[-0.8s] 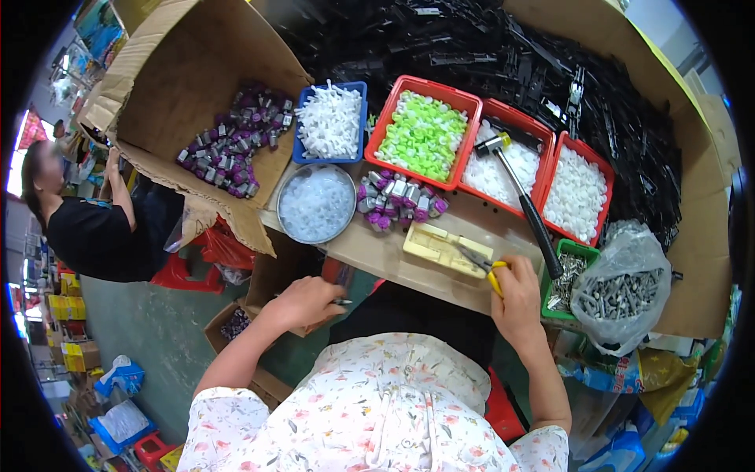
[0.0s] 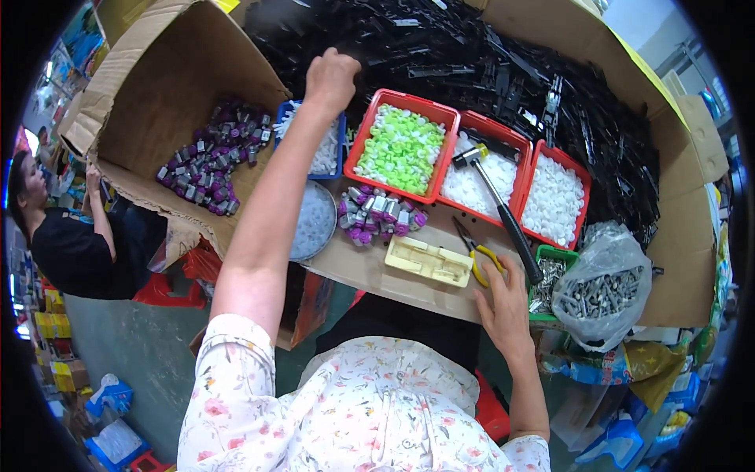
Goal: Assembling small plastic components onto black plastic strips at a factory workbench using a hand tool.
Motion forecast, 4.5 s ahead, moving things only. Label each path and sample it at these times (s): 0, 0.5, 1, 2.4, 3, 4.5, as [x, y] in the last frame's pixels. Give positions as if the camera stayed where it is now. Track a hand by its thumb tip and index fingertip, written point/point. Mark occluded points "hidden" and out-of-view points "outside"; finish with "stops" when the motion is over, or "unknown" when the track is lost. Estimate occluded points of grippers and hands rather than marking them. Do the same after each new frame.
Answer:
black plastic strip: hidden [450, 165] [436, 262] [422, 254] [438, 260] [438, 260]
purple and silver component: hidden hidden hidden [443, 239] [421, 263] [408, 251]
left hand: [344, 75]/[355, 69] [421, 130]/[427, 107] [409, 270]/[412, 252] [421, 256]/[419, 222] [405, 266]/[409, 251] [410, 225]/[416, 214]
right hand: [480, 295]/[487, 265] [479, 274]/[493, 246] [466, 274]/[467, 269] [441, 246]/[449, 236] [425, 273]/[431, 256] [546, 300]/[549, 295]

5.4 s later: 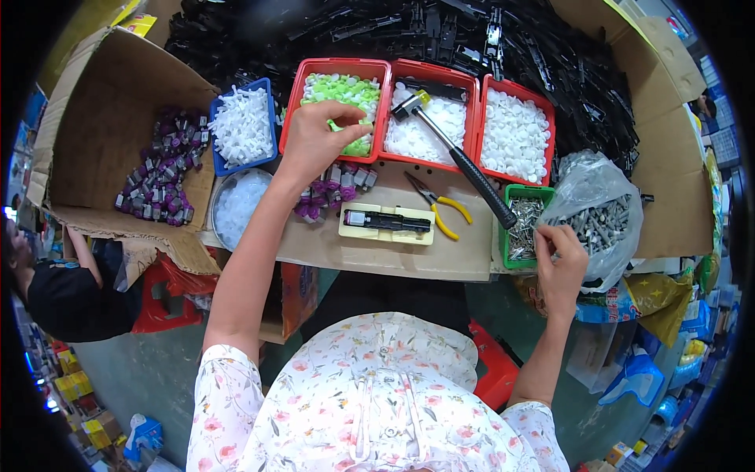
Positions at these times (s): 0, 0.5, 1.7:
small green and white plastic piece: [366, 122] [382, 214] [385, 230]
small metal pin: [537, 229] [392, 219] hidden
left hand: [364, 126]/[360, 119] [370, 221]/[369, 209] [374, 235]/[380, 236]
right hand: [539, 237]/[540, 233] [403, 228]/[405, 222] [395, 237]/[397, 226]

